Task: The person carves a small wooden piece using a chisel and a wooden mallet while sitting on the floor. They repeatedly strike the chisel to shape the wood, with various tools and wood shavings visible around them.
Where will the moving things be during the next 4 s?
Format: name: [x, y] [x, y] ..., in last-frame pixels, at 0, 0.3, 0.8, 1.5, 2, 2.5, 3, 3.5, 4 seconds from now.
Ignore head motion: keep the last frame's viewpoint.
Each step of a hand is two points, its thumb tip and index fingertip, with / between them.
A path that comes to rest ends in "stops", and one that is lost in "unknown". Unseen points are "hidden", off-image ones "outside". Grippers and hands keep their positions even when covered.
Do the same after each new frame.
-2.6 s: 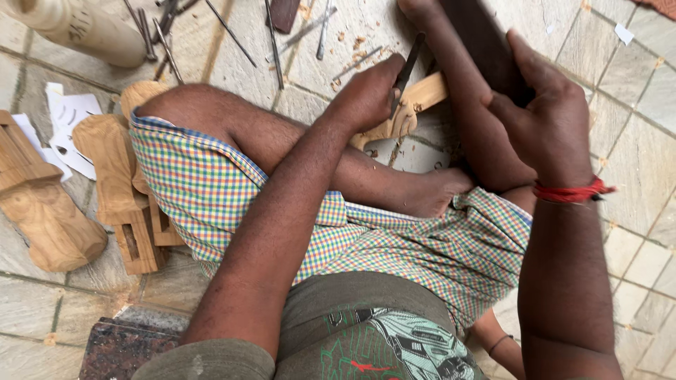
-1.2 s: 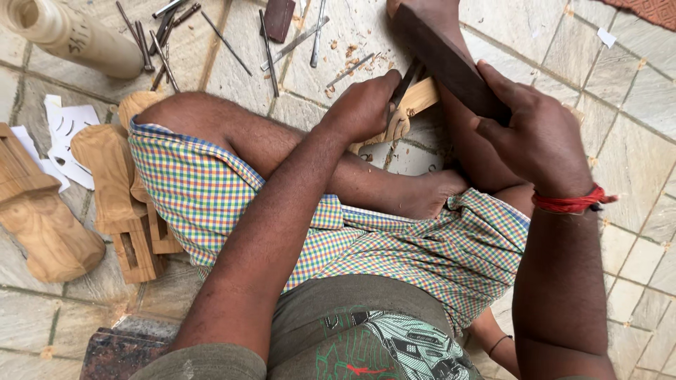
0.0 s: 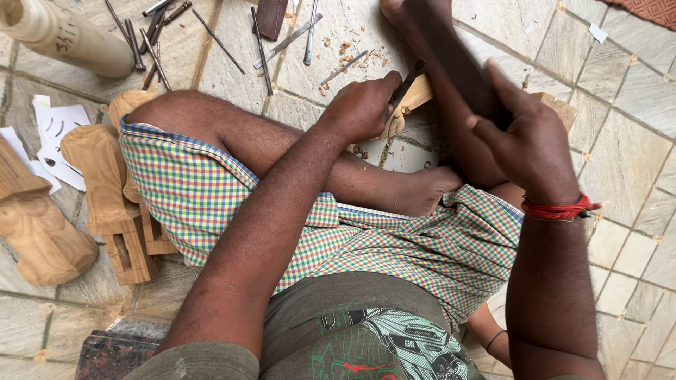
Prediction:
dark flat metal chisel: [404, 89] [405, 92] [401, 81] [406, 97] [412, 104] [390, 67] [407, 74] [419, 91] [409, 89]
long dark wooden mallet: [463, 69] [467, 71] [493, 80] [475, 87] [476, 103] [477, 136] [473, 136] [501, 122] [468, 108]
left hand: [385, 108]/[393, 88] [385, 111]/[394, 89] [387, 99]/[392, 84] [390, 117]/[400, 94] [387, 115]/[398, 102] [382, 94]/[383, 75] [397, 91]/[403, 80] [400, 101]/[413, 94] [395, 103]/[400, 98]
right hand: [464, 124]/[488, 58] [464, 126]/[489, 62] [480, 132]/[516, 72] [461, 131]/[496, 73] [455, 151]/[487, 96] [459, 164]/[482, 125] [452, 169]/[476, 126] [469, 158]/[497, 124] [453, 164]/[489, 116]

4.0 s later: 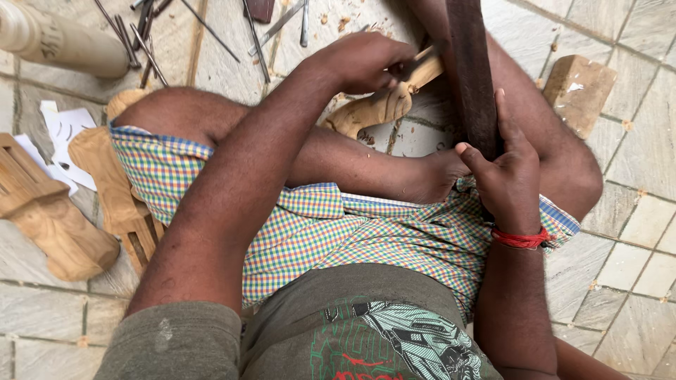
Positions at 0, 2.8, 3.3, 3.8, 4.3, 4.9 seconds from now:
dark flat metal chisel: [413, 66] [389, 65] [390, 67] [399, 72] [394, 72] [394, 74]
long dark wooden mallet: [475, 84] hidden hidden [484, 75] [494, 73] [489, 75]
left hand: [398, 84]/[404, 77] [384, 82]/[384, 63] [386, 81]/[388, 55] [385, 88]/[389, 69] [384, 91]/[384, 76] [383, 93]/[383, 79]

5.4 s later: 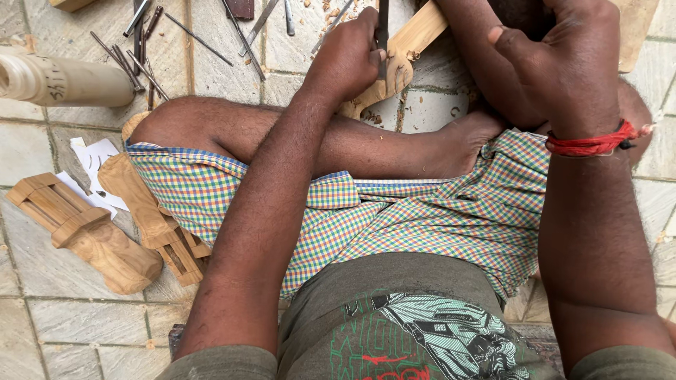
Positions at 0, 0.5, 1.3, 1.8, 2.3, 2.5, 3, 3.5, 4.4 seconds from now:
dark flat metal chisel: [382, 27] [392, 32] [402, 41] [409, 48] [385, 30] [397, 36] [410, 40] [414, 40] [415, 43]
long dark wooden mallet: [525, 18] [491, 15] [475, 24] [484, 46] [525, 46] [525, 43] [494, 45] stops
left hand: [381, 49]/[376, 32] [385, 58]/[383, 38] [387, 67]/[388, 49] [390, 71]/[394, 57] [381, 47]/[379, 29] [388, 57]/[386, 39] [391, 58]/[394, 43] [388, 62]/[396, 48] [385, 64]/[393, 53]
right hand: [502, 37]/[514, 11] [469, 21]/[473, 12] [491, 69]/[496, 12] [482, 91]/[508, 19] [497, 95]/[544, 23] [494, 90]/[544, 21] [476, 88]/[515, 18] [472, 93]/[509, 25] [474, 102]/[512, 37]

